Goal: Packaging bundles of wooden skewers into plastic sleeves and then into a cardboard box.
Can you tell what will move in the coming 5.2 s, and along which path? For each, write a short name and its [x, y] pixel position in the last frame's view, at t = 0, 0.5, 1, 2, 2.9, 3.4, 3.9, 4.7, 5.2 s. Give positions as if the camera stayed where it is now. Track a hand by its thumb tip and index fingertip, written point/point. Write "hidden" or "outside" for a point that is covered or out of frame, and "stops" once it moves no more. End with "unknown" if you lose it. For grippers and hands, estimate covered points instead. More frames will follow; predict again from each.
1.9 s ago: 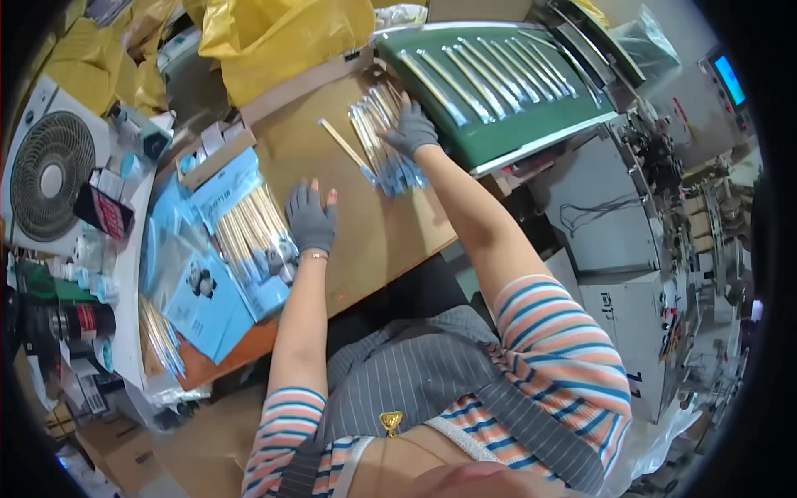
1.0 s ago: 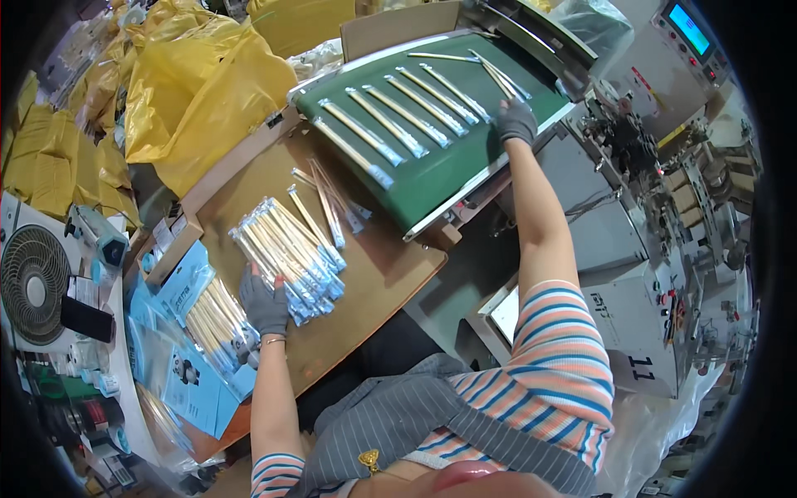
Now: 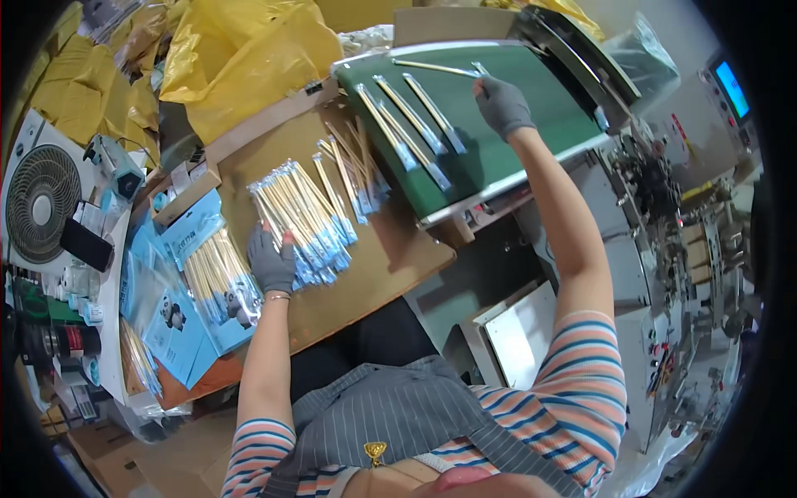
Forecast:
bundle of wrapped wooden sticks: [301, 222] [301, 222] [301, 222] [277, 234] [308, 386] [291, 396] [331, 387] [282, 345] [278, 257]
blue panda plastic sleeve: [168, 311] [168, 311] [168, 311] [168, 311] [165, 301] [188, 302] [261, 312] [275, 312] [272, 243]
single wooden stick: [436, 67] [386, 7] hidden hidden hidden hidden hidden hidden hidden
small bunch of wrapped sticks: [481, 71] [437, 87] [392, 106] hidden hidden hidden hidden hidden hidden
left hand: [286, 235]/[265, 222] [288, 240]/[268, 226] [289, 233]/[268, 221] [301, 266]/[273, 215] [177, 325]/[171, 332] [207, 325]/[210, 332] [292, 357]/[289, 356] [232, 300]/[237, 306] [303, 318]/[293, 311]
right hand: [473, 91]/[473, 90] [409, 28]/[411, 27] [393, 144]/[411, 116] [267, 262]/[262, 193] [267, 326]/[280, 336] [242, 353]/[224, 329] [320, 344]/[306, 339] [317, 307]/[320, 293] [466, 86]/[468, 84]

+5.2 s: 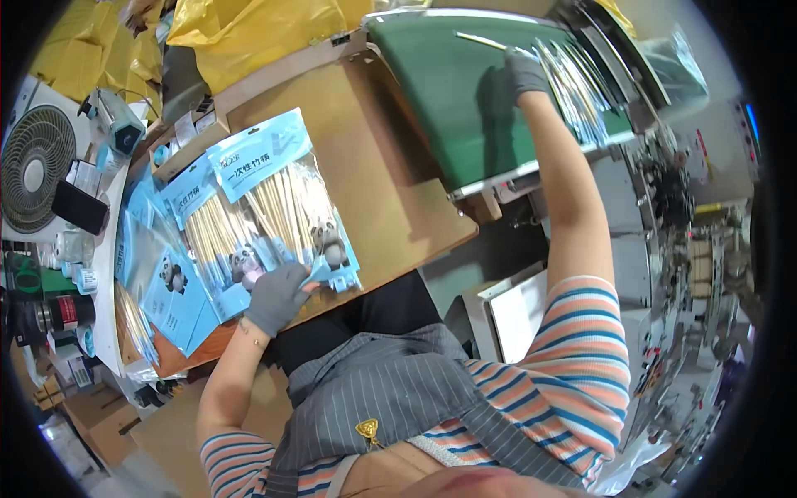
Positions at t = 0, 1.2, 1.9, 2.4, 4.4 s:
blue panda plastic sleeve: [286, 202] [263, 259] hidden hidden hidden
bundle of wrapped wooden sticks: [573, 93] [573, 93] [573, 93] [573, 93] [385, 156]
single wooden stick: [486, 42] [379, 276] hidden hidden hidden
left hand: [316, 285]/[305, 277] [318, 236]/[313, 223] [91, 194]/[93, 190] [234, 302]/[219, 275] [237, 298]/[232, 283]
right hand: [504, 60]/[506, 58] [362, 262]/[365, 251] [195, 61]/[200, 62] [244, 219]/[270, 198] [342, 145]/[380, 95]

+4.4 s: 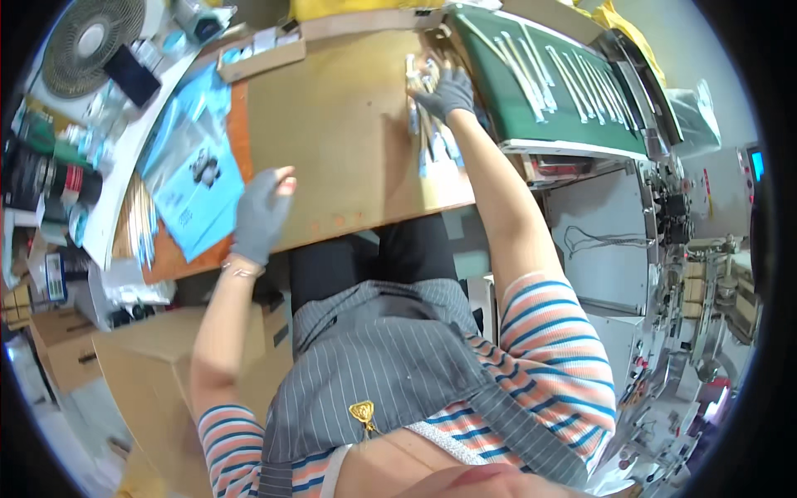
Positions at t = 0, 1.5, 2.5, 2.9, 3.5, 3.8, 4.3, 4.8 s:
bundle of wrapped wooden sticks: [431, 115] [359, 120] stops
small bunch of wrapped sticks: hidden hidden hidden hidden hidden hidden [554, 70] [481, 52]
left hand: [277, 189]/[273, 177] [339, 116]/[316, 101] [338, 115]/[316, 99] [340, 116]/[317, 101] [344, 118]/[321, 100] [346, 120]/[322, 105] [339, 128]/[317, 109] [351, 125]/[324, 106]
right hand: [398, 94]/[438, 64] [395, 194]/[410, 170] [393, 195]/[409, 170] [395, 195]/[411, 170] [400, 195]/[414, 171] [400, 197]/[415, 172] [527, 102]/[545, 85] [484, 67]/[498, 55]

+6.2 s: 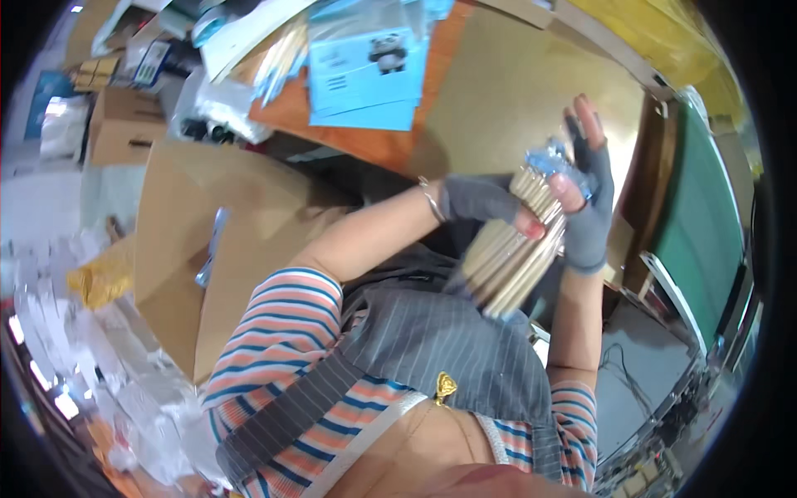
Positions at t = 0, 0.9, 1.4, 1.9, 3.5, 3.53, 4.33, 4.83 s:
bundle of wrapped wooden sticks: [513, 243] [494, 273] [499, 276] [482, 261] [522, 97] [522, 96] [487, 68] [489, 79]
blue panda plastic sleeve: [367, 52] [368, 50] [367, 45] [496, 121] [521, 94] [521, 94] [486, 66] [484, 73]
empty blue panda plastic sleeve: hidden hidden hidden [376, 53] [427, 63] [420, 62] [383, 60] [383, 60]
left hand: [535, 232]/[557, 208] [374, 73]/[354, 66] [364, 56]/[352, 58] [507, 184]/[503, 173] [415, 80]/[410, 87] [403, 71]/[399, 77] [500, 123]/[504, 92] [540, 129]/[534, 100]
right hand: [550, 179]/[558, 126] [526, 196]/[517, 205] [538, 204]/[521, 197] [509, 178]/[498, 159] [530, 157]/[561, 134] [528, 159]/[557, 135] [513, 166]/[545, 138] [517, 201]/[544, 185]

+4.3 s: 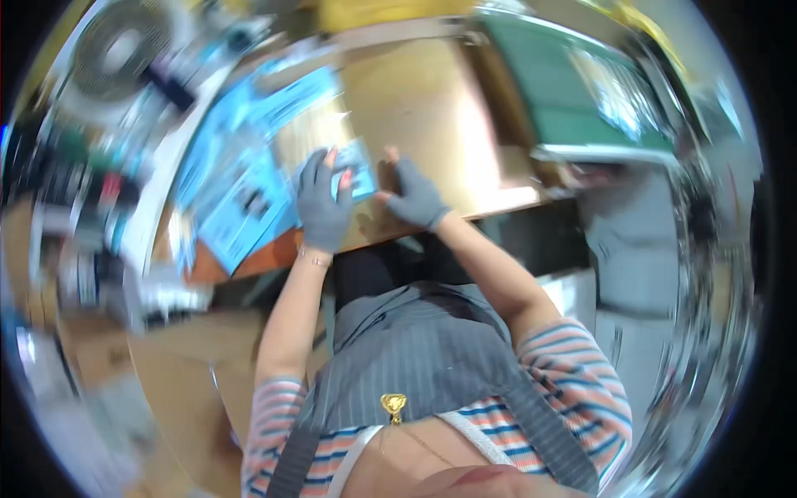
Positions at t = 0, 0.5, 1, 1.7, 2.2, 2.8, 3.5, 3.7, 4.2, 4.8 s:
bundle of wrapped wooden sticks: [610, 93] [610, 93] [610, 93] [610, 93] [610, 93] [435, 106] [444, 114] stops
left hand: [348, 173]/[334, 148] [395, 145]/[374, 128] [392, 142]/[372, 128] [398, 141]/[377, 129] [405, 142]/[386, 131] [427, 105]/[411, 94] [397, 120]/[382, 107] unknown
right hand: [388, 192]/[397, 151] [416, 213]/[426, 184] [415, 211]/[424, 181] [422, 213]/[430, 183] [431, 200]/[444, 170] [434, 99]/[437, 97] [464, 195]/[481, 174] [464, 195]/[481, 174] unknown

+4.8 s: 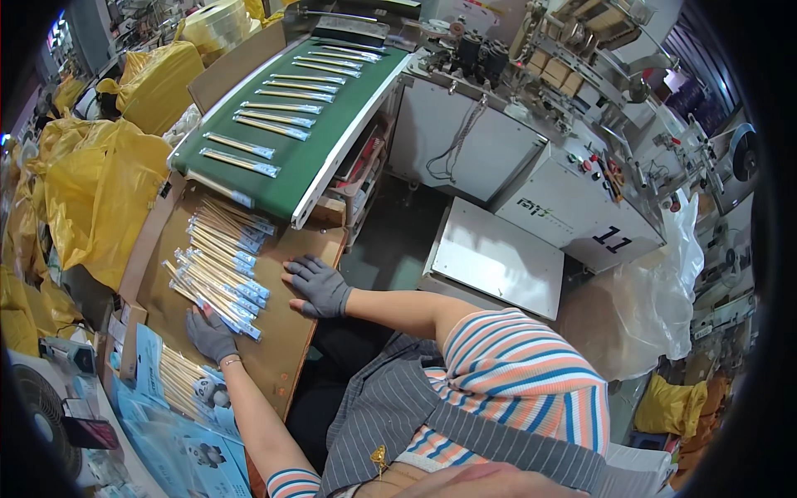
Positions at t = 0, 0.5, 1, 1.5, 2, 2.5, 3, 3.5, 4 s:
small bunch of wrapped sticks: hidden hidden hidden hidden hidden hidden [284, 106] [284, 106] [214, 195]
left hand: [205, 307]/[193, 307] [205, 307]/[193, 307] [205, 308]/[193, 307] [207, 306]/[193, 305] [214, 304]/[196, 299] [219, 303]/[201, 299] [221, 312]/[197, 304] [226, 314]/[199, 308] [226, 305]/[199, 300]

